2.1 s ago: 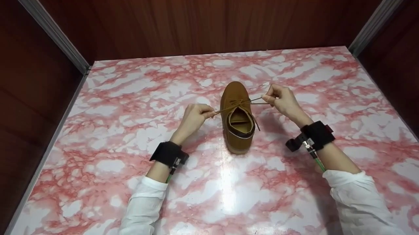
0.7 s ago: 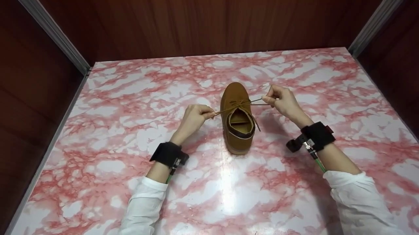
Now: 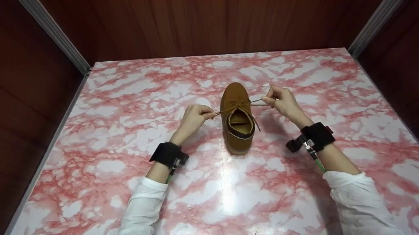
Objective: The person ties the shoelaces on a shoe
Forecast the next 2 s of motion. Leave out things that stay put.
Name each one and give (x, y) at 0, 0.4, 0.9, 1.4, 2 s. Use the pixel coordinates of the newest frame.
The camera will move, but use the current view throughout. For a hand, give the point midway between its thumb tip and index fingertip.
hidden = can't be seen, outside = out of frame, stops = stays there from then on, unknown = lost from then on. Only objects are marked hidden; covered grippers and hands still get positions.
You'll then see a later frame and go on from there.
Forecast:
left hand: (217, 113) (219, 110) (235, 103) (244, 100) (240, 102)
right hand: (269, 98) (267, 96) (263, 92) (250, 96) (249, 101)

